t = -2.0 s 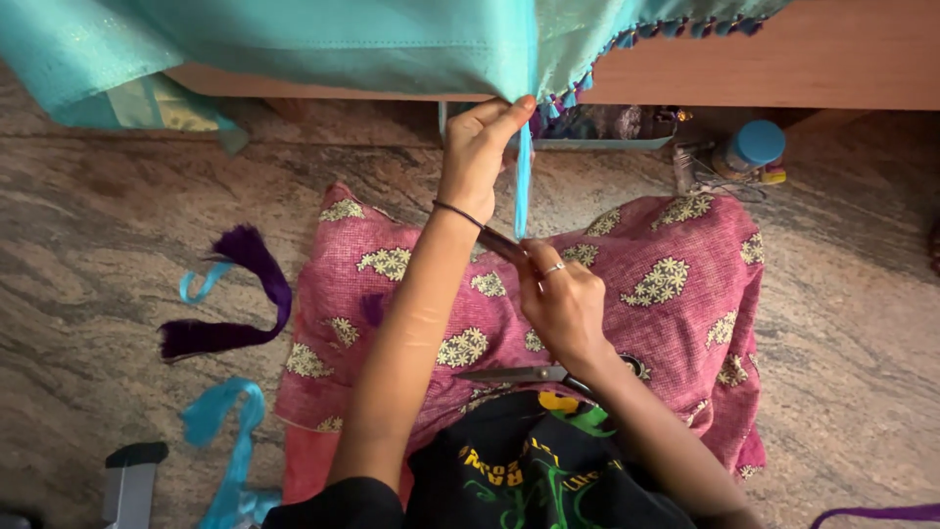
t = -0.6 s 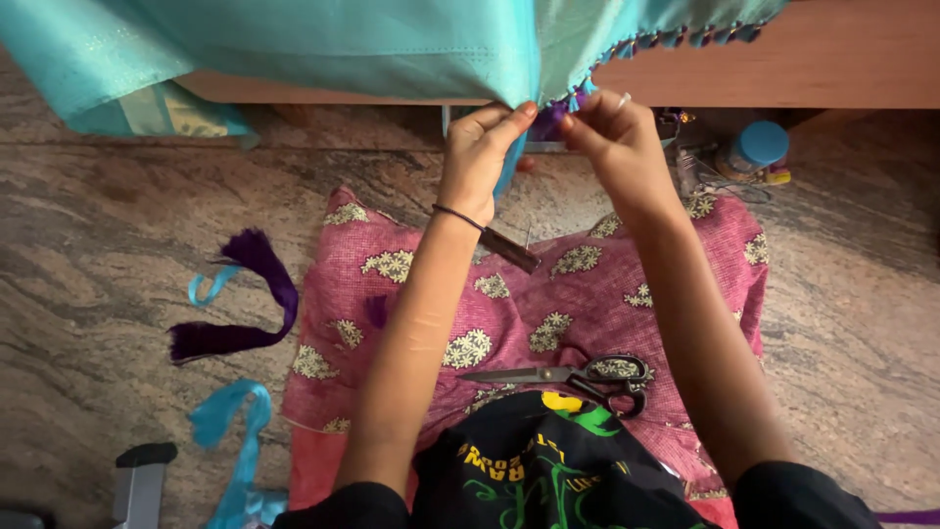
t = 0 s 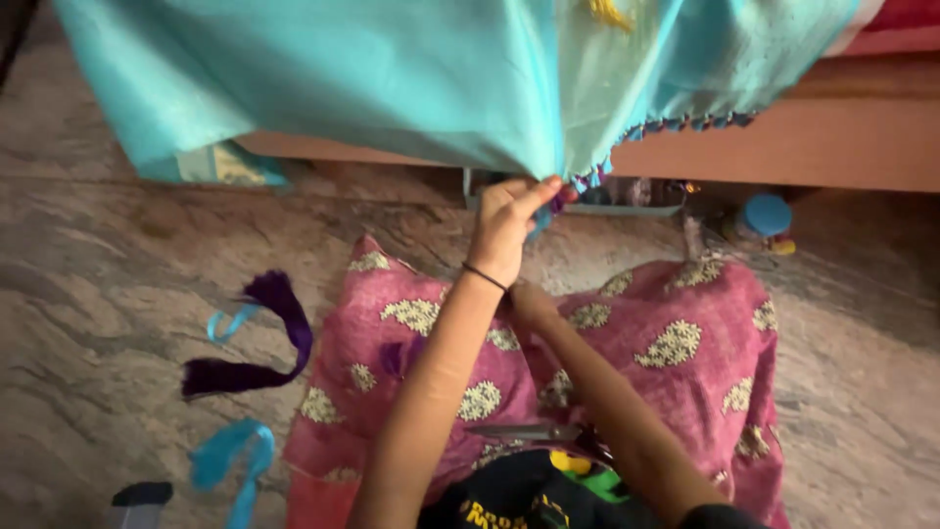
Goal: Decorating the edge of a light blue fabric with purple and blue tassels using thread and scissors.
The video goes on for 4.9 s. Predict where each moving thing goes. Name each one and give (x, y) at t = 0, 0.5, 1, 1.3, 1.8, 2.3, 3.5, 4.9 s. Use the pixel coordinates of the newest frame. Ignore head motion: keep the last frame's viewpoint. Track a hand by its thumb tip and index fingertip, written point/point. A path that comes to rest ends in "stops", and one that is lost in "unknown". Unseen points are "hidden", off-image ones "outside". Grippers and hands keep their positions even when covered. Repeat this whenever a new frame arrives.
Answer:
brown comb: hidden hidden (669, 194) (657, 209) (657, 206) (627, 225) (635, 246) (600, 386)
left hand: (554, 181)/(565, 191) (542, 178)/(553, 182) (549, 182)/(560, 183) (548, 181)/(560, 181) (552, 182)/(563, 184) (553, 187)/(560, 189) (537, 186)/(546, 186) (544, 221)/(552, 217)
right hand: (511, 305)/(513, 290) (514, 286)/(518, 273) (647, 220)/(614, 201) (643, 223)/(608, 206) (650, 229)/(610, 208) (637, 238)/(624, 216) (624, 237)/(617, 226) (559, 198)/(549, 198)

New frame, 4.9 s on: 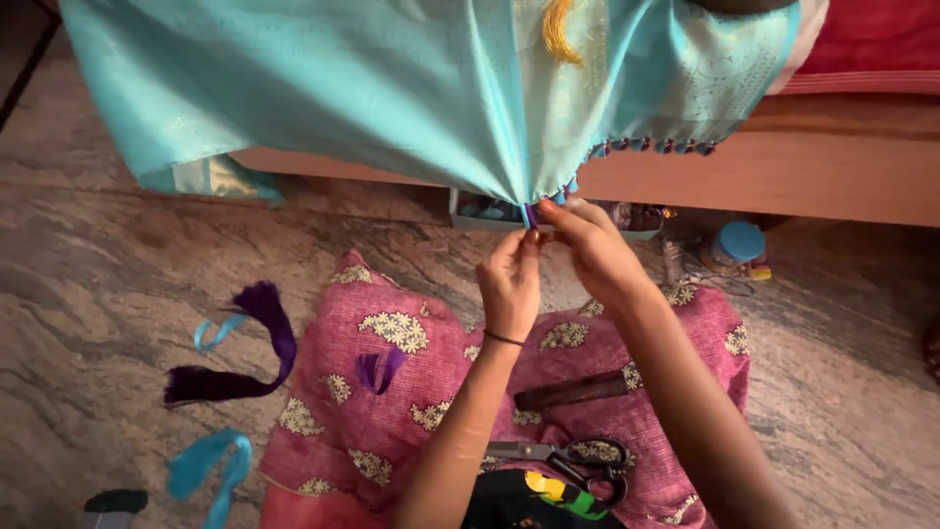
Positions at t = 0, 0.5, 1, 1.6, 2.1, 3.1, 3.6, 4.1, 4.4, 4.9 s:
light blue silk fabric: (411, 88) (416, 90) (409, 82) (434, 78) (424, 80) (425, 101) (424, 113) (438, 115) (437, 102) (413, 106)
thin gold thread strand: hidden hidden hidden (600, 52) (625, 68) (604, 125) hidden hidden hidden hidden
left hand: (532, 235)/(541, 231) (508, 212)/(524, 211) (526, 209)/(531, 200) (534, 212)/(536, 209) (527, 210)/(531, 209) (522, 204)/(528, 203) (522, 206)/(527, 205) (528, 203)/(533, 201) (530, 204)/(535, 202) (513, 205)/(520, 195)
right hand: (548, 214)/(538, 213) (532, 228)/(521, 236) (547, 227)/(538, 220) (611, 34)/(615, 33) (646, 65)/(643, 71) (627, 168)/(640, 149) unknown

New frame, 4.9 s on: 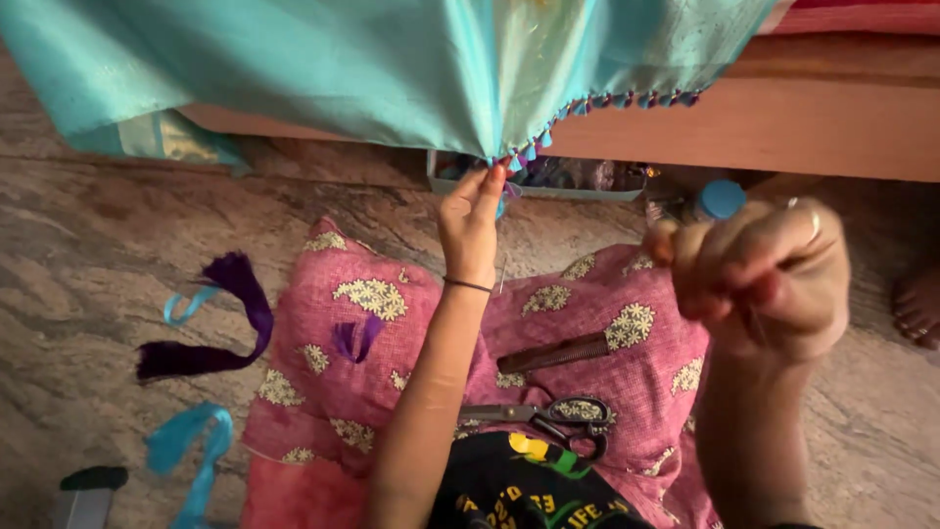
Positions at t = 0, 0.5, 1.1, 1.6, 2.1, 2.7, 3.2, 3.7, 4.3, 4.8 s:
blue and purple tassel thread bunch: (504, 195) (507, 199) (504, 202) (509, 192) (494, 208) (505, 202) (492, 206) (501, 206) (488, 202) (481, 201)
light blue silk fabric: (389, 66) (400, 85) (402, 68) (393, 60) (382, 58) (382, 71) (386, 68) (376, 73) (382, 79) (374, 77)
thin gold thread strand: hidden hidden (509, 171) (517, 157) (509, 165) (501, 173) (490, 175) (494, 175) (489, 172) (483, 169)
left hand: (496, 171)/(504, 162) (502, 172)/(508, 170) (501, 176)/(515, 173) (507, 177)/(512, 177) (507, 187)/(502, 184) (497, 185)/(505, 182) (505, 185)/(499, 181) stops

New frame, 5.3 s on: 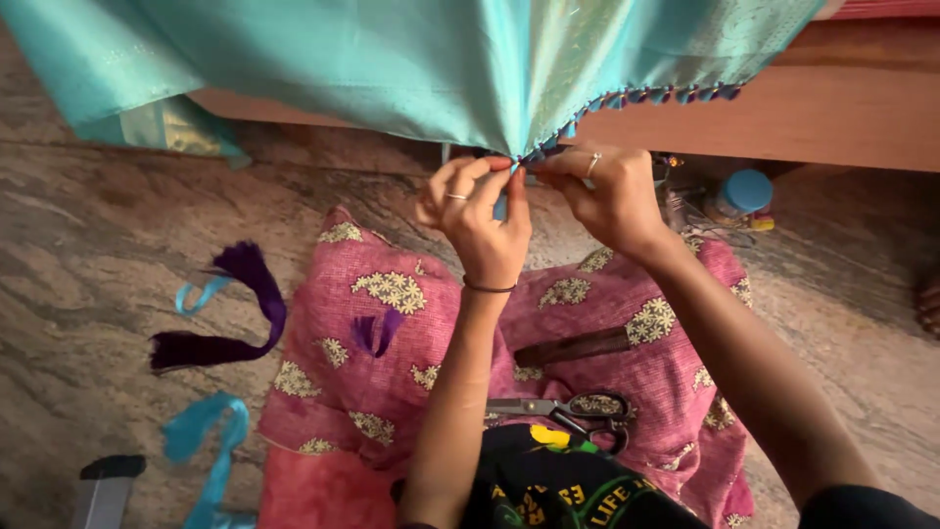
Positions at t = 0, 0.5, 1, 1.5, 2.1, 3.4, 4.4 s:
blue and purple tassel thread bunch: (505, 194) (521, 203) (516, 174) (526, 171) (540, 168) stops
light blue silk fabric: (404, 62) (398, 59) (402, 74) (412, 55) (415, 31) (430, 30) (431, 34)
thin gold thread strand: (515, 168) (497, 173) (494, 185) hidden hidden hidden (533, 153)
left hand: (521, 174)/(514, 171) (510, 167)/(511, 177) (519, 169)/(511, 176) (529, 173)/(532, 148) (536, 161)/(533, 157) (537, 152)/(537, 154) (530, 153)/(521, 151)
right hand: (549, 176)/(543, 165) (542, 175)/(534, 159) (530, 159)/(523, 161) (546, 155)/(538, 156) (552, 168)/(555, 164) (564, 170)/(570, 166) (550, 159)/(552, 149)

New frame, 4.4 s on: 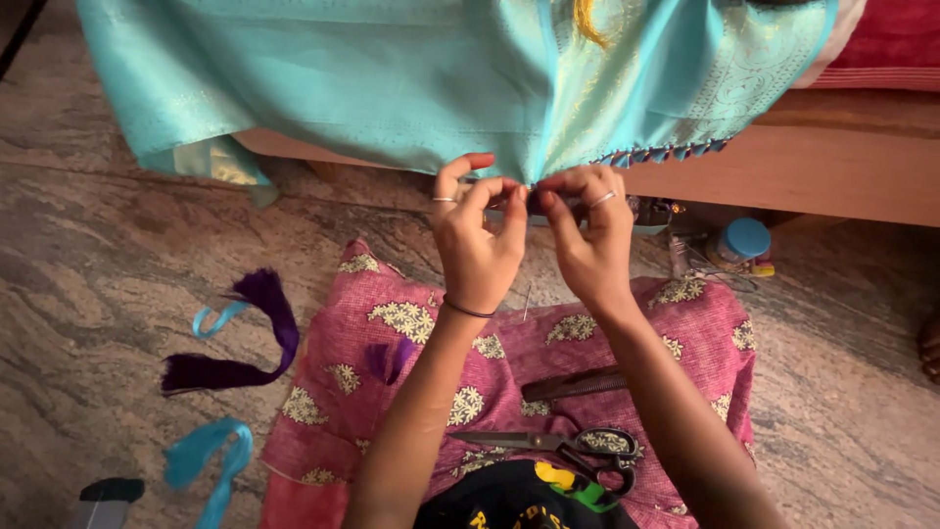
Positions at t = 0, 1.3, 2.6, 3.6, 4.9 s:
black-handled scissors: (546, 442) (546, 442) (558, 444) (595, 278) (676, 217)
blue and purple tassel thread bunch: (532, 203) (542, 222) (536, 188) (514, 189) (519, 198)
light blue silk fabric: (433, 81) (439, 87) (433, 106) (417, 126) (417, 126)
thin gold thread strand: (526, 191) hidden hidden (504, 180) hidden
left hand: (522, 191)/(514, 189) (545, 182)/(547, 203) (520, 168)/(513, 179) (491, 190)/(497, 191) (516, 227)/(526, 225)
right hand: (543, 197)/(544, 188) (570, 181)/(570, 177) (603, 467)/(592, 449) (643, 343)/(635, 345) (749, 260)/(754, 224)

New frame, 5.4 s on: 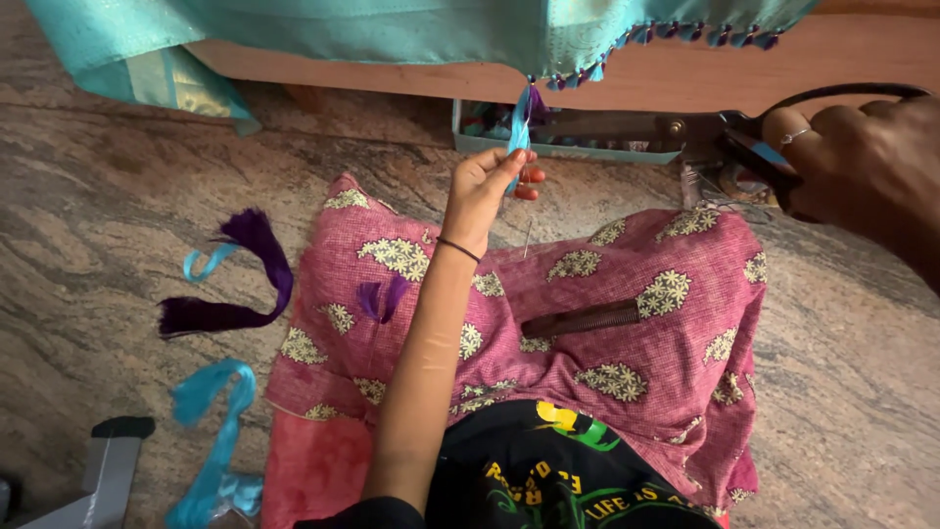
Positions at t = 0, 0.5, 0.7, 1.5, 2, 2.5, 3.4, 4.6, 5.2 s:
black-handled scissors: (698, 129) (685, 125) (675, 124) (674, 119) (698, 115) (734, 160) (592, 242) (587, 260) (583, 254)
left hand: (518, 153)/(534, 158) (521, 162)/(535, 161) (527, 183)/(500, 146) (503, 174)/(496, 172) (516, 178)/(516, 173) (519, 179)/(520, 176) (508, 181)/(512, 177) (507, 189)/(510, 181) (516, 195)/(520, 190)
right hand: (782, 187)/(784, 134) (769, 153)/(774, 112) (753, 136)/(774, 111) (765, 124)/(773, 102) (785, 129)/(791, 96) (817, 276)/(843, 249) (627, 313)/(608, 312) (594, 329)/(597, 323) (592, 324)/(592, 321)

